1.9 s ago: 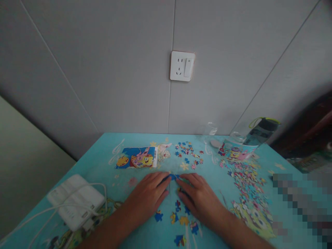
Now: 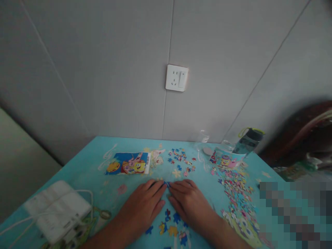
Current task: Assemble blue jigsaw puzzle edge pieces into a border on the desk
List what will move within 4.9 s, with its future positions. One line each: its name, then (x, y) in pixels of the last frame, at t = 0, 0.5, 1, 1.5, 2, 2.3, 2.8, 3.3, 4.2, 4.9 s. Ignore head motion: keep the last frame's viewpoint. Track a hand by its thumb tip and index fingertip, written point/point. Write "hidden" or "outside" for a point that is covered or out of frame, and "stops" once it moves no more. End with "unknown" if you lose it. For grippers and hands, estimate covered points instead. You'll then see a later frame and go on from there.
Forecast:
left hand: (164, 201)/(169, 187) (165, 204)/(168, 187) (165, 206)/(167, 187) (165, 205)/(167, 187) (164, 202)/(166, 187) (161, 199)/(166, 187) (140, 178)/(146, 171) (146, 190)/(154, 187) (142, 189)/(154, 187) (149, 195)/(153, 188)
right hand: (171, 199)/(167, 193) (174, 199)/(167, 189) (188, 185)/(183, 182) (200, 184)/(197, 184) (196, 192)/(193, 191) (195, 191)/(194, 188) (194, 191)/(195, 192) (194, 191)/(193, 193) (193, 190)/(191, 190) (193, 189)/(191, 191)

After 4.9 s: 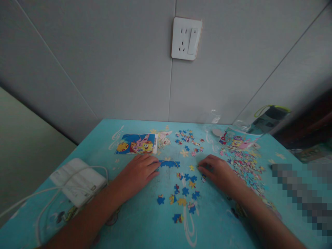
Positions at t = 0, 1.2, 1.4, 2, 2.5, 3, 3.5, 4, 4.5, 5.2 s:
blue and pale yellow-green puzzle piece: hidden hidden hidden hidden (198, 165) (196, 166) (191, 170) (189, 172) (199, 164) (199, 167)
right hand: (201, 167)/(199, 168) (201, 171)/(200, 168) (202, 169)/(201, 168) (203, 163)/(198, 161) (202, 166)/(197, 166) (202, 166)/(199, 166) (197, 170)/(193, 170) (194, 172)/(190, 173) (205, 163)/(203, 163) (204, 167)/(201, 167)

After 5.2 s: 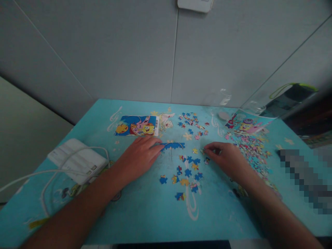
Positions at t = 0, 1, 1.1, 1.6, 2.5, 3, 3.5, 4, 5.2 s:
blue puzzle piece with small yellow tip: (163, 179) (163, 179) (163, 179) (163, 179) (163, 179) (163, 179) (163, 179) (163, 181) (172, 182)
right hand: (208, 151)/(205, 151) (209, 159)/(208, 160) (209, 159)/(208, 160) (206, 155)/(204, 157) (188, 173)/(183, 173) (189, 183)/(187, 186) (185, 190)/(183, 192) (169, 188)/(162, 181) (215, 147)/(214, 148)

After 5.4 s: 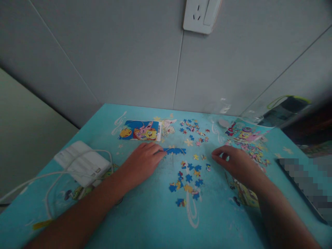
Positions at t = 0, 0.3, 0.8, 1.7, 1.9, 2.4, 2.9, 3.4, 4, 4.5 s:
blue and pale yellow-green puzzle piece: (204, 157) (204, 157) (203, 158) (164, 161) stops
right hand: (216, 156)/(214, 157) (210, 159)/(208, 158) (206, 160)/(206, 158) (169, 161)/(167, 163) (168, 160)/(166, 162) (169, 165)/(169, 165) (169, 164)/(169, 166) (167, 165)/(168, 163) (167, 164)/(167, 162) (172, 167)/(163, 167)

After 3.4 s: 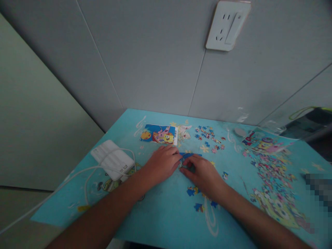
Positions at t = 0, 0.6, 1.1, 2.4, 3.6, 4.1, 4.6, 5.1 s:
orange-yellow puzzle piece: hidden hidden hidden (205, 195) hidden (181, 171) stops
right hand: (184, 169)/(185, 167) (184, 168)/(184, 166) (189, 171)/(181, 170) (209, 197)/(206, 198) (188, 179)/(184, 179) (188, 175)/(184, 172) (184, 175)/(181, 175) (185, 177)/(181, 176)

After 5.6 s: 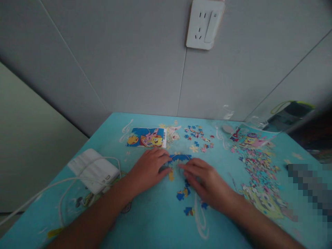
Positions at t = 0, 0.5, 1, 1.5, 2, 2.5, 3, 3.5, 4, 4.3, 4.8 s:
yellow and blue puzzle piece: hidden (204, 180) (198, 175) (202, 164) (191, 171) (191, 172) hidden hidden hidden hidden hidden
right hand: (189, 172)/(180, 167) (213, 163)/(210, 164) (204, 177)/(200, 178) (208, 167)/(204, 168) (194, 173)/(190, 169) (194, 173)/(192, 173) (190, 195)/(186, 191) (188, 195)/(182, 192) (191, 195)/(187, 193) stops

